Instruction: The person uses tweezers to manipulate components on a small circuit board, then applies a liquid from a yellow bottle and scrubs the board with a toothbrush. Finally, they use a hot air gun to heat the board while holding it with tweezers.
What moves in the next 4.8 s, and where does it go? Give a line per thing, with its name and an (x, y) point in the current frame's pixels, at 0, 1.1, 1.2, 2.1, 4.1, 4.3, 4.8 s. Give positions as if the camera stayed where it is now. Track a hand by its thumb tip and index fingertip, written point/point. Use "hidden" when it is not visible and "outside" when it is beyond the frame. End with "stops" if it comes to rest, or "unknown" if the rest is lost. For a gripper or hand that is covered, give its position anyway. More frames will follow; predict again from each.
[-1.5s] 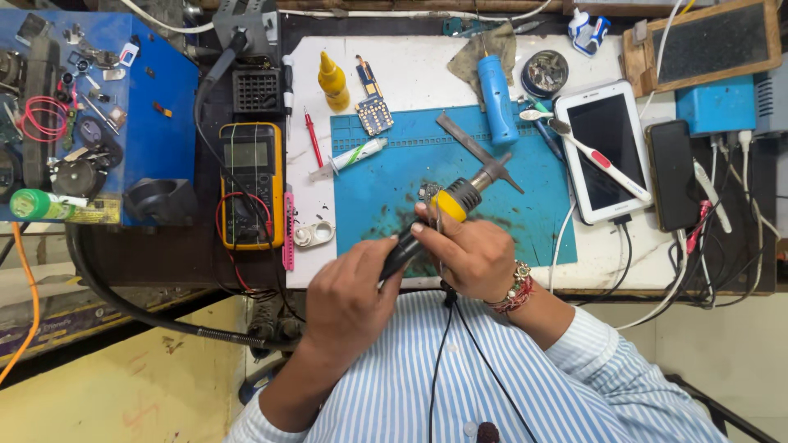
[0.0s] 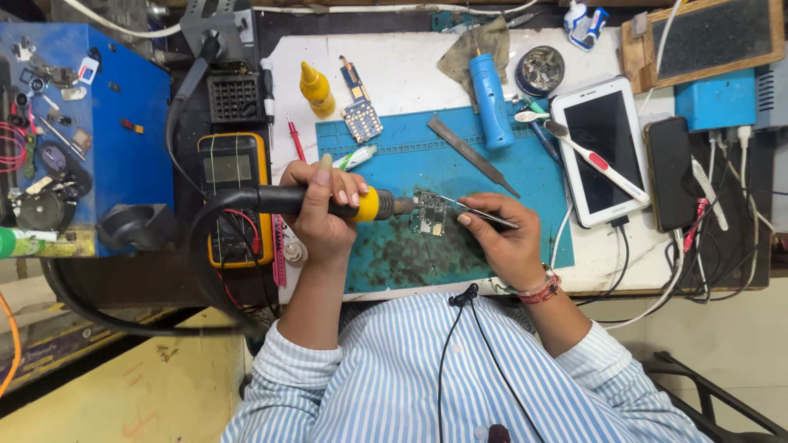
left hand: (320, 170)/(319, 185) (331, 180)/(329, 197) (331, 180)/(329, 197) (328, 179)/(327, 195) (334, 185)/(335, 201) stops

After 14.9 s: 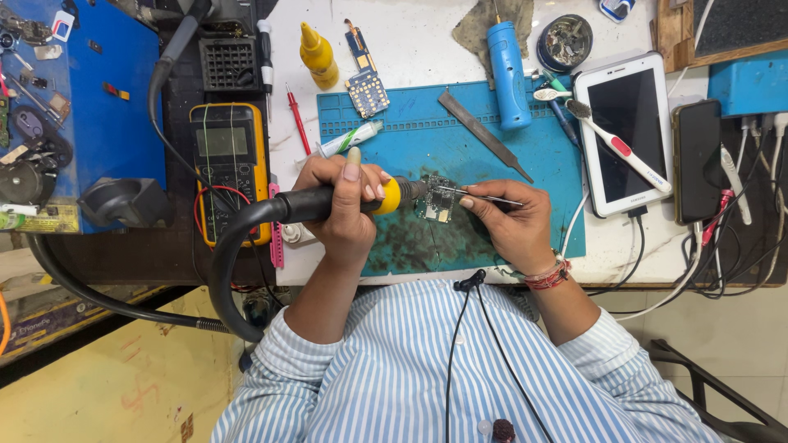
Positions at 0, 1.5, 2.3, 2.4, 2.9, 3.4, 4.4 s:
left hand: (349, 163)/(349, 185) (349, 165)/(348, 187) (351, 165)/(350, 186) (351, 165)/(351, 186) (351, 166)/(351, 187) (351, 165)/(351, 185) (383, 153)/(380, 178)

